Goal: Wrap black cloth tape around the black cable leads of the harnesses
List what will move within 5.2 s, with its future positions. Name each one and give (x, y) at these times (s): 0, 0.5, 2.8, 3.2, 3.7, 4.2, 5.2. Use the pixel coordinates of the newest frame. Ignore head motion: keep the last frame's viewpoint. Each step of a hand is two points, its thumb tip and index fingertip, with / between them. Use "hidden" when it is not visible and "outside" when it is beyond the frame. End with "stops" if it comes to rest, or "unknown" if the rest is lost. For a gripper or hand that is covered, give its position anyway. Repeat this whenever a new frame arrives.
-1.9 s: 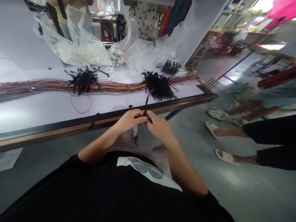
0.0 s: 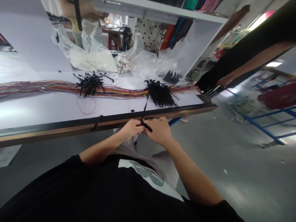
black cloth tape roll: (148, 123) (170, 105) (165, 134) (158, 122) (160, 123) (157, 119) (157, 128)
black cable harness: (142, 119) (148, 124) hidden hidden hidden hidden hidden
black cable harness: hidden hidden (144, 89) (137, 93) (143, 121) (144, 112) (146, 122)
left hand: (143, 128)/(141, 131) (141, 132)/(139, 133) (145, 84)/(145, 86) (140, 93)/(142, 95) (146, 121)/(147, 125) (143, 114)/(145, 117) (149, 124)/(148, 125)
right hand: (145, 127)/(143, 120) (158, 108)/(155, 105) (162, 130)/(160, 129) (156, 117)/(153, 117) (156, 117)/(151, 119) (157, 123)/(156, 108) (153, 124)/(150, 123)

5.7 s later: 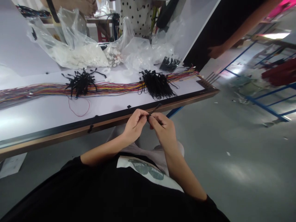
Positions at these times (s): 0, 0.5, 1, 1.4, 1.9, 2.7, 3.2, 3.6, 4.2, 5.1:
black cloth tape roll: (155, 120) (156, 121) (155, 108) (139, 116) (150, 118) (147, 116) (143, 107) (144, 133) (137, 109) (142, 109)
black cable harness: (148, 115) (147, 115) (148, 119) (151, 118) (146, 116) (150, 119) (152, 118) (152, 119) (150, 120) (157, 119)
left hand: (145, 116)/(148, 116) (146, 117)/(146, 118) (149, 117)/(146, 114) (145, 111)/(144, 115) (144, 118)/(145, 119) (151, 133)/(146, 120) (149, 115)/(146, 113) (145, 149)/(147, 123) (149, 112)/(144, 116) (149, 115)/(144, 115)
right hand: (149, 117)/(148, 120) (149, 117)/(146, 119) (154, 117)/(148, 109) (156, 116)/(153, 114) (148, 115)/(148, 114) (153, 117)/(154, 119) (150, 117)/(151, 120) (151, 116)/(155, 120) (148, 118)/(148, 123) (150, 117)/(153, 121)

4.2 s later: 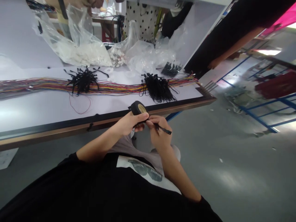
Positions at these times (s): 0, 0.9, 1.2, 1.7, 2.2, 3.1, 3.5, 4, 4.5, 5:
black cloth tape roll: (139, 110) (143, 111) (140, 125) (145, 112) (137, 116) (149, 117) (142, 113) (153, 123) (147, 122) (143, 112)
black cable harness: (151, 122) (158, 122) (160, 122) (159, 122) (163, 124) (163, 125) (168, 126) (169, 125) (165, 124) (166, 132)
left hand: (151, 114)/(145, 118) (150, 117)/(145, 117) (152, 139)/(145, 123) (143, 122)/(143, 124) (147, 125)/(143, 121) (145, 121)/(147, 122) (149, 117)/(147, 118) (147, 124)/(147, 122) (146, 124)/(145, 125) (147, 116)/(147, 117)
right hand: (149, 120)/(149, 125) (151, 119)/(153, 123) (152, 117)/(154, 122) (148, 120)/(150, 120) (152, 118)/(153, 122) (149, 120)/(150, 123) (153, 118)/(154, 123) (155, 118)/(157, 123) (150, 119)/(152, 123) (150, 120)/(151, 126)

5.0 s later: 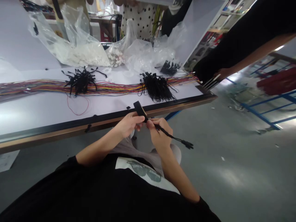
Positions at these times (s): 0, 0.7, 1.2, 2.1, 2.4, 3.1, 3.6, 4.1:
black cloth tape roll: (141, 112) (144, 127) (146, 120) (144, 122) (142, 123) (147, 121) (147, 114) (159, 119)
black cable harness: (165, 132) (170, 119) (146, 111) (134, 118) (134, 121) (143, 114) (141, 109) (87, 76)
left hand: (145, 116)/(145, 117) (146, 123)/(146, 123) (142, 116)/(140, 120) (134, 129)/(133, 132) (134, 131)/(132, 135) (142, 130)/(137, 133) (135, 117)/(131, 119) (105, 77)/(102, 87)
right hand: (148, 120)/(149, 125) (149, 117)/(154, 124) (142, 123)/(142, 117) (139, 127)/(135, 120) (139, 128)/(136, 123) (144, 118)/(138, 115) (138, 109)/(142, 115) (159, 111)/(157, 113)

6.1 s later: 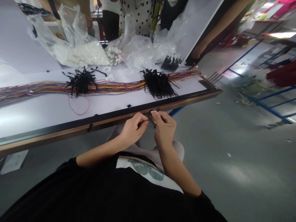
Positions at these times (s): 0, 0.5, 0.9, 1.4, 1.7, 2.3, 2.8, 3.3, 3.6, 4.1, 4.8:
black cloth tape roll: (153, 118) (150, 120) (153, 121) (155, 123) (158, 124) (156, 121) (149, 108) (152, 116) (154, 121) (145, 107) (148, 116)
black cable harness: (146, 120) (142, 113) (142, 118) (145, 115) (147, 112) (148, 115) (145, 126) (158, 119) (150, 121) (153, 117) (150, 119)
left hand: (145, 122)/(145, 123) (143, 114)/(143, 114) (145, 119)/(147, 117) (148, 118)/(147, 120) (144, 112)/(146, 113) (147, 116)/(147, 119) (153, 120)/(145, 122) unknown
right hand: (153, 111)/(151, 116) (149, 123)/(152, 110) (146, 124)/(150, 119) (150, 119)/(147, 118) (154, 117)/(150, 118) (149, 117)/(147, 119) (154, 118)/(149, 110) (162, 112)/(156, 116) (157, 115)/(155, 118) (153, 114)/(155, 117) (151, 117)/(154, 120)

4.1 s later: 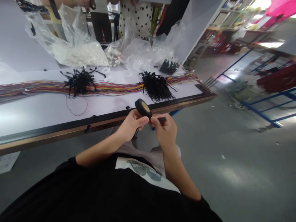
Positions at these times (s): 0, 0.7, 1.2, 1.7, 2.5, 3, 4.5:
black cloth tape roll: (143, 109) (146, 118) (139, 109) (145, 129) (135, 113) (145, 124) (146, 114)
black cable harness: (151, 119) (148, 121) (150, 119) (152, 121) (154, 122) (157, 122) (159, 123)
left hand: (149, 117)/(144, 116) (146, 123)/(145, 122) (147, 116)/(143, 112) (147, 143)/(146, 126) (146, 122)/(140, 123) (144, 121)/(143, 117) (145, 123)/(143, 121)

